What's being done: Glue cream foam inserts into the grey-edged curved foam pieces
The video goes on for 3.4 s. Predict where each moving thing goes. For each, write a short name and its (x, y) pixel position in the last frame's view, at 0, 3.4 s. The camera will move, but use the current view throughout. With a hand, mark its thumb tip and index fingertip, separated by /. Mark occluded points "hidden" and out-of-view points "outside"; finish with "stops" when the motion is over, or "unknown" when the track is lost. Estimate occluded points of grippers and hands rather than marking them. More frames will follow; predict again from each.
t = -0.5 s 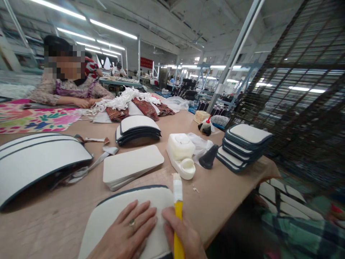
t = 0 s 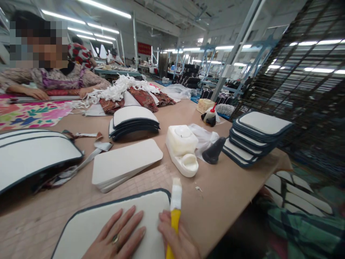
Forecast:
yellow-handled glue brush: (175, 216) (171, 244)
right hand: (167, 230)/(158, 226) (126, 251)/(147, 214)

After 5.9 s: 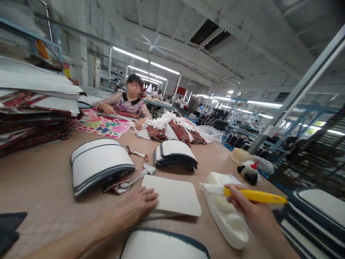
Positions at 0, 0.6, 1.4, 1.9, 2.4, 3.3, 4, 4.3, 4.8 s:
yellow-handled glue brush: (245, 194) (166, 167) (161, 183) (229, 198) (178, 229) outside outside outside outside
left hand: (147, 211)/(160, 209) (150, 212)/(161, 207) (149, 181)/(155, 173) (152, 193)/(161, 184) outside outside outside/(161, 247) outside/(163, 252) outside/(166, 256)
right hand: (229, 191)/(224, 190) (162, 167)/(162, 170) (154, 182)/(154, 187) (219, 197)/(220, 202) (161, 227)/(164, 233) (240, 258)/outside outside outside outside

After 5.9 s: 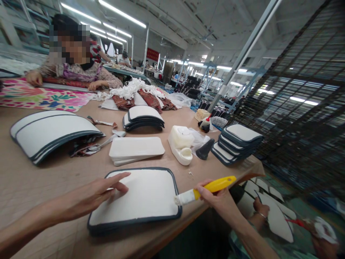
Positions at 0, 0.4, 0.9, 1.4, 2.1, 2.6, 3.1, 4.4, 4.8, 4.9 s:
yellow-handled glue brush: (206, 190) (182, 152) (160, 147) (155, 149) (191, 157) (185, 165) (184, 165) (172, 173) (175, 180) (178, 183)
cream foam insert: (136, 147) (136, 147) (137, 149) (134, 145) (145, 184) (144, 194) (145, 194) (133, 187) stops
left hand: (115, 194)/(129, 176) (112, 159)/(120, 141) (108, 159)/(119, 144) (107, 148)/(110, 149) (88, 177)/(98, 152) (86, 217)/(102, 197) (89, 219)/(106, 200) (103, 194)/(107, 186) (135, 189)/(146, 188) (157, 195)/(168, 196)
right hand: (198, 187)/(198, 191) (172, 147)/(166, 142) (161, 156)/(151, 148) (151, 157)/(146, 145) (175, 161)/(181, 146) (170, 169)/(178, 156) (169, 169)/(177, 156) (165, 176)/(165, 163) (167, 179)/(165, 169) (171, 181)/(168, 172)

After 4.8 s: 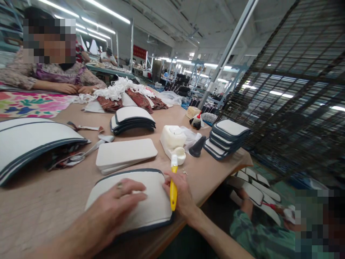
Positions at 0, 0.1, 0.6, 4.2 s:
yellow-handled glue brush: (174, 184) (177, 188) (188, 203) (182, 207)
grey-edged curved foam piece: (131, 200) (131, 200) (131, 200) (121, 216)
cream foam insert: (131, 198) (129, 201) (135, 202) (119, 215)
left hand: (129, 204)/(142, 201) (156, 208)/(169, 206) (153, 212)/(172, 200) (83, 206)/(72, 216)
right hand: (165, 184)/(162, 174) (169, 187)/(166, 177) (177, 217)/(175, 207) (172, 214)/(168, 205)

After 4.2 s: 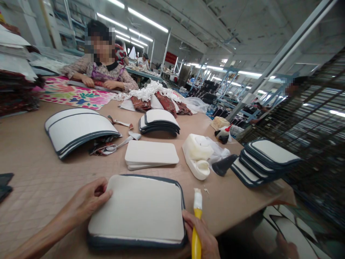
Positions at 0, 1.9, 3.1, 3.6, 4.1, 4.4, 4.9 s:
yellow-handled glue brush: (197, 223) hidden (208, 208) (207, 214) (194, 204) (187, 209) (190, 209)
grey-edged curved foam piece: (140, 210) (113, 216) (147, 197) (150, 198) (149, 207) (131, 210) (131, 210)
cream foam insert: (139, 209) (117, 215) (146, 199) (148, 199) (149, 208) (131, 211) (131, 211)
left hand: (114, 190)/(105, 196) (101, 217)/(106, 195) unknown

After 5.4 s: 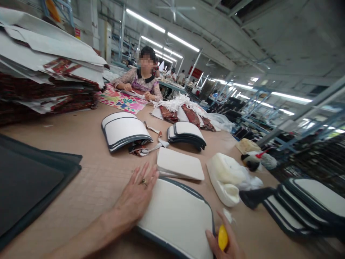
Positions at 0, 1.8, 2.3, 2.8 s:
yellow-handled glue brush: (224, 232) hidden hidden (233, 192)
grey-edged curved foam piece: (177, 217) (126, 130) (127, 134) (114, 121)
cream foam insert: (177, 217) (126, 130) (127, 134) (114, 121)
left hand: (151, 194)/(161, 178) (124, 129)/(125, 120) (127, 123)/(125, 118) (109, 100)/(102, 102)

